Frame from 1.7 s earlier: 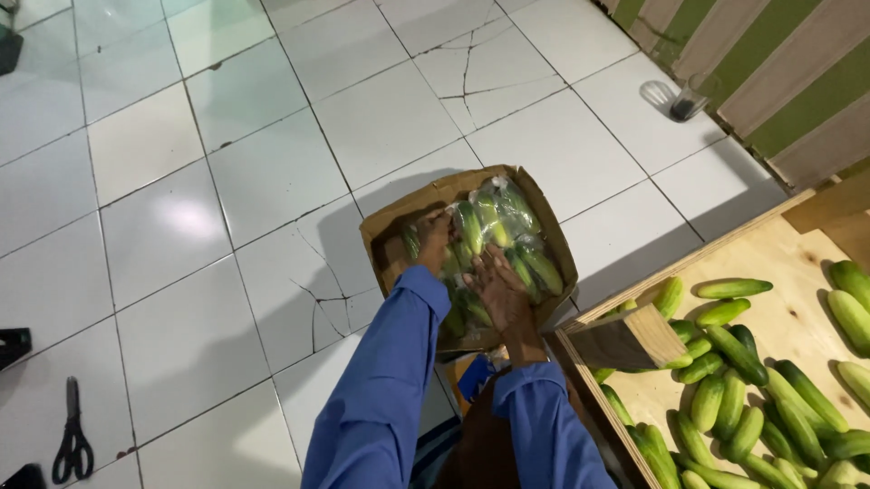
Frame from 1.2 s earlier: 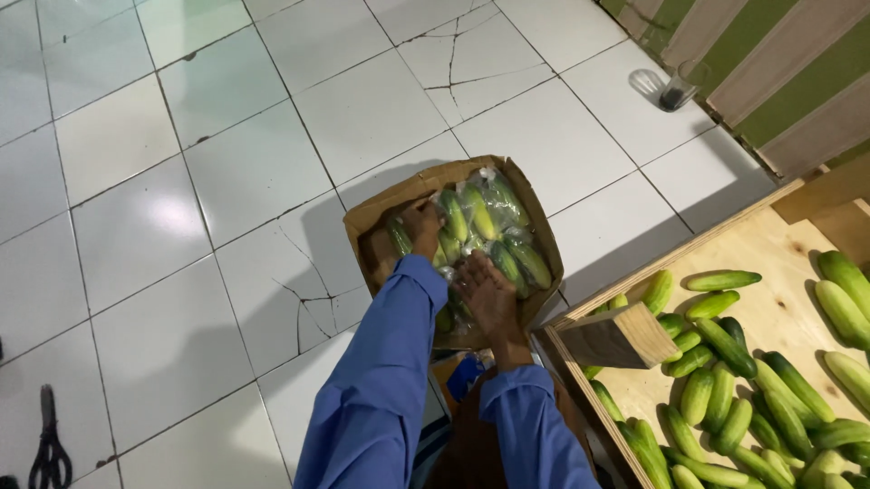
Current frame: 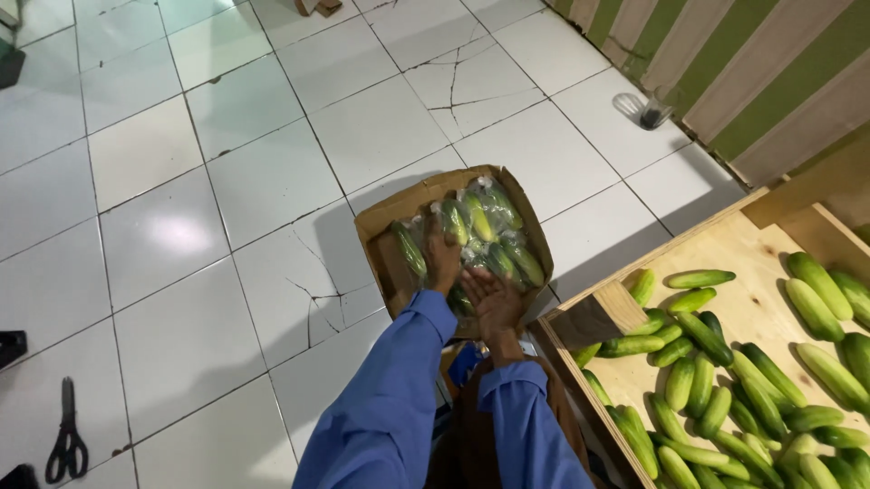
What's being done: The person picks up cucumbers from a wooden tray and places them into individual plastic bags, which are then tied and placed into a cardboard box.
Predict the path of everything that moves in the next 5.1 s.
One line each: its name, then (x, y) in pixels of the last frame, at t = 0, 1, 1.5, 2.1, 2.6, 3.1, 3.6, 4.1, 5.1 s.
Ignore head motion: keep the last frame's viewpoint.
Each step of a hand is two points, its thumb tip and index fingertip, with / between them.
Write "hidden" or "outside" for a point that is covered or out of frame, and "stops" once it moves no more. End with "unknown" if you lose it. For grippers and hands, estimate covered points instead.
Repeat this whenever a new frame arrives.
pale green cucumber: hidden hidden hidden hidden hidden hidden hidden (684, 433) (656, 402)
left hand: (447, 237)/(436, 207) (629, 441)/(641, 436) (641, 442)/(657, 424) (655, 434)/(662, 410) (657, 435)/(676, 404) (657, 437)/(697, 422) (666, 442)/(687, 424) (687, 451)/(683, 417) (658, 388)/(650, 365)
right hand: (511, 274)/(484, 271) (619, 449)/(631, 436) (673, 459)/(693, 456) (659, 393)/(681, 384) (659, 400)/(674, 387) (676, 435)/(691, 417) (694, 442)/(704, 436) (718, 476)/(729, 473) outside

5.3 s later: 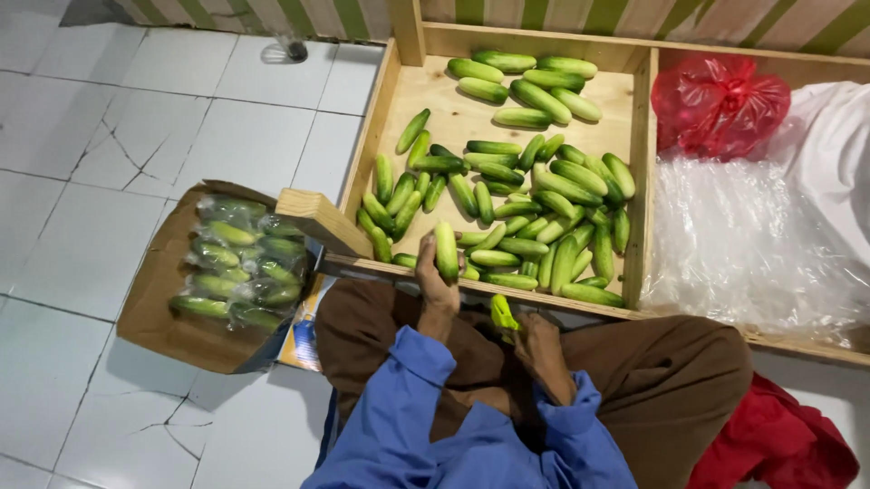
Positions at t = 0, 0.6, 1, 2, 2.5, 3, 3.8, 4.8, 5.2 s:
pale green cucumber: (446, 251) (502, 299) (505, 291) (539, 286) (523, 281) (512, 259) (640, 264) (652, 267) (647, 255)
neon yellow-green cloth: (503, 314) (511, 293) (492, 341) (549, 306) (518, 339) (516, 316) stops
left hand: (430, 237)/(442, 231) (498, 286)/(506, 268) (498, 278)/(500, 272) (532, 295)/(530, 279) (517, 269)/(529, 260) (504, 235)/(509, 246) (649, 241)/(650, 250) (664, 243)/(663, 257) (655, 230)/(664, 240)
right hand: (512, 324)/(517, 323) (529, 308)/(547, 283) (516, 356)/(501, 334) (564, 284)/(576, 267) (520, 416)/(540, 373) (523, 322)/(525, 313) (736, 236)/(763, 223) (736, 230)/(747, 235) (759, 231)/(752, 222)

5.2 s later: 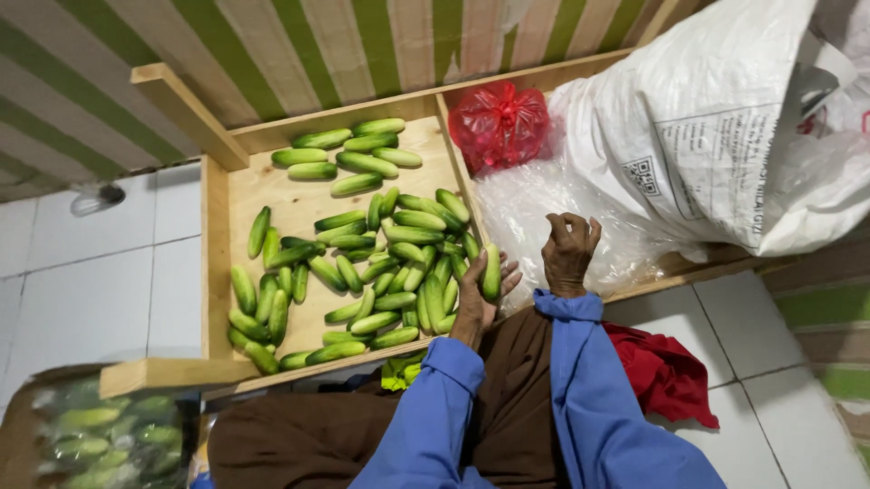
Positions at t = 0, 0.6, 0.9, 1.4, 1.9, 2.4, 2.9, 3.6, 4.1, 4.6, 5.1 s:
pale green cucumber: (491, 272) (380, 292) (364, 306) (387, 304) (394, 305) (391, 322) (407, 333) (414, 333) (395, 330) (380, 342) (371, 319)
small clear plastic bag: (546, 224) (401, 265) (367, 285) (335, 294) (332, 329) (333, 324) (344, 304) (359, 311) (341, 312) (360, 334) (362, 321)
left hand: (485, 251)/(500, 253) (364, 277)/(378, 266) (350, 298)/(354, 287) (317, 307)/(273, 298) (356, 334)/(356, 320) (347, 341)/(345, 343) (365, 327)/(361, 313) (393, 343)/(399, 331) (376, 332)/(378, 316) (363, 333)/(362, 317) (347, 320)/(354, 308)
right hand: (557, 223)/(548, 218) (433, 294)/(431, 283) (364, 337)/(364, 310) (390, 331)/(384, 305) (370, 322)/(384, 316) (366, 340)/(381, 333) (415, 357)/(414, 332) (413, 343)/(421, 322) (391, 343)/(400, 333) (387, 329)/(396, 328) (384, 317)/(387, 295)

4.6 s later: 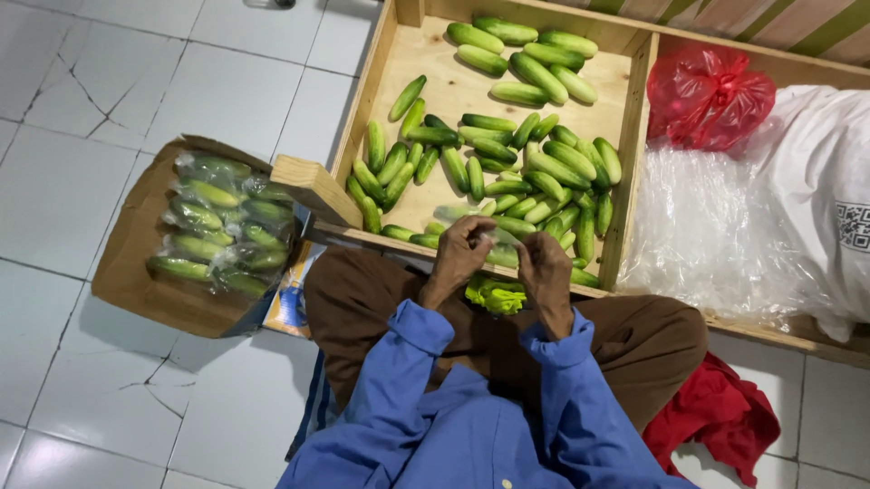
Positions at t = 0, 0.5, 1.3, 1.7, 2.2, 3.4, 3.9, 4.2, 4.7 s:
pale green cucumber: (502, 253) (514, 227) (500, 230) (503, 231) (508, 231) (508, 244) (508, 254) (518, 257) (521, 255)
small clear plastic bag: (487, 236) (505, 225) (503, 227) (508, 226) (510, 226) (509, 239) (512, 249) (522, 247) (524, 247)
left hand: (488, 237)/(496, 222) (493, 217)/(505, 209) (481, 214)/(492, 211) (492, 203)/(499, 205) (512, 211)/(504, 200) (531, 221)/(527, 215) (522, 232)/(523, 221) (529, 226)/(532, 222) (533, 231)/(532, 214)
right hand: (517, 244)/(526, 247) (528, 231)/(539, 213) (533, 218)/(532, 209) (547, 210)/(544, 203) (539, 210)/(542, 201) (522, 232)/(530, 212) (536, 225)/(544, 219) (538, 227)/(544, 221) (540, 231)/(548, 225)

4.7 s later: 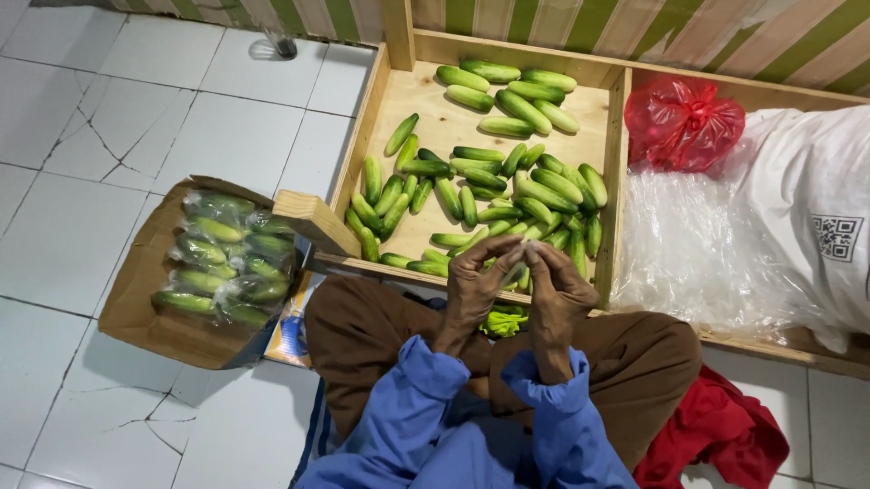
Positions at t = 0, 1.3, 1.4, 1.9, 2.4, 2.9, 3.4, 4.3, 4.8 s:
pale green cucumber: (511, 274) (479, 296) (480, 296) (493, 289) (498, 294) (490, 233) (474, 255) (478, 264) (472, 267)
small clear plastic bag: (514, 266) (485, 287) (486, 287) (496, 281) (502, 285) (491, 229) (487, 252) (476, 257) (471, 261)
left hand: (521, 250)/(519, 235) (511, 259)/(508, 256) (511, 260)/(512, 252) (507, 257)/(512, 250) (525, 259)/(527, 254) (474, 226)/(486, 230) (502, 244)/(510, 252) (470, 259)/(469, 258) (461, 249)/(475, 246)
right hand: (527, 250)/(535, 244) (522, 270)/(518, 248) (525, 269)/(523, 259) (529, 265)/(533, 242) (533, 261)/(538, 249) (511, 222)/(516, 211) (524, 258)/(528, 253) (477, 273)/(471, 268) (479, 251)/(477, 248)

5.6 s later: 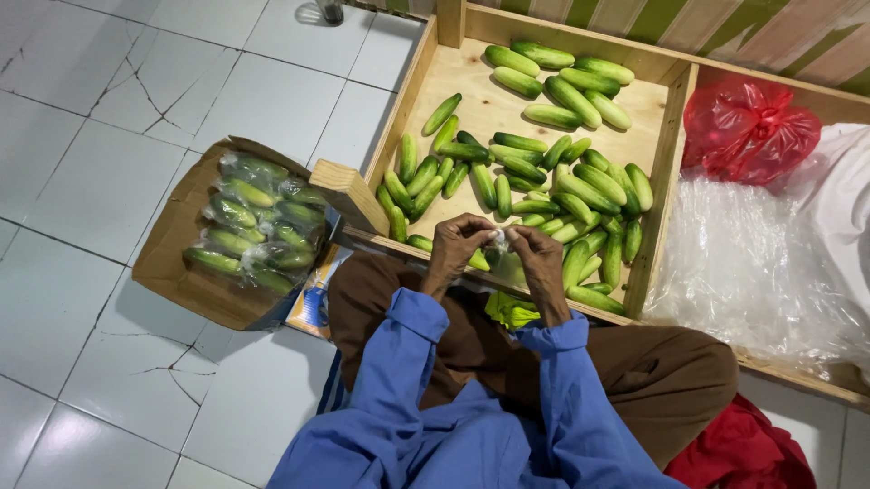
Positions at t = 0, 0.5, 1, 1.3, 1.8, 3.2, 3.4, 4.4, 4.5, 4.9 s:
pale green cucumber: (507, 266) (505, 261) (502, 259) (503, 257) (498, 252) (492, 256) (492, 256) (495, 254) (492, 256) (436, 254)
small clear plastic bag: (504, 258) (505, 253) (502, 252) (501, 250) (497, 247) (494, 246) (493, 241) (493, 244) (490, 245) (430, 252)
left hand: (498, 233)/(494, 225) (502, 232)/(502, 219) (495, 230)/(499, 220) (491, 227)/(494, 220) (489, 231)/(487, 238) (493, 236)/(487, 232) (500, 236)/(495, 231) (495, 238)/(487, 234) (489, 239)/(483, 233) (412, 244)/(414, 244)
right hand: (509, 231)/(507, 228) (505, 232)/(505, 228) (505, 239)/(503, 228) (505, 237)/(504, 226) (504, 231)/(507, 226) (493, 239)/(500, 227) (495, 240)/(498, 227) (496, 236)/(499, 233) (493, 239)/(496, 235) (436, 261)/(430, 232)

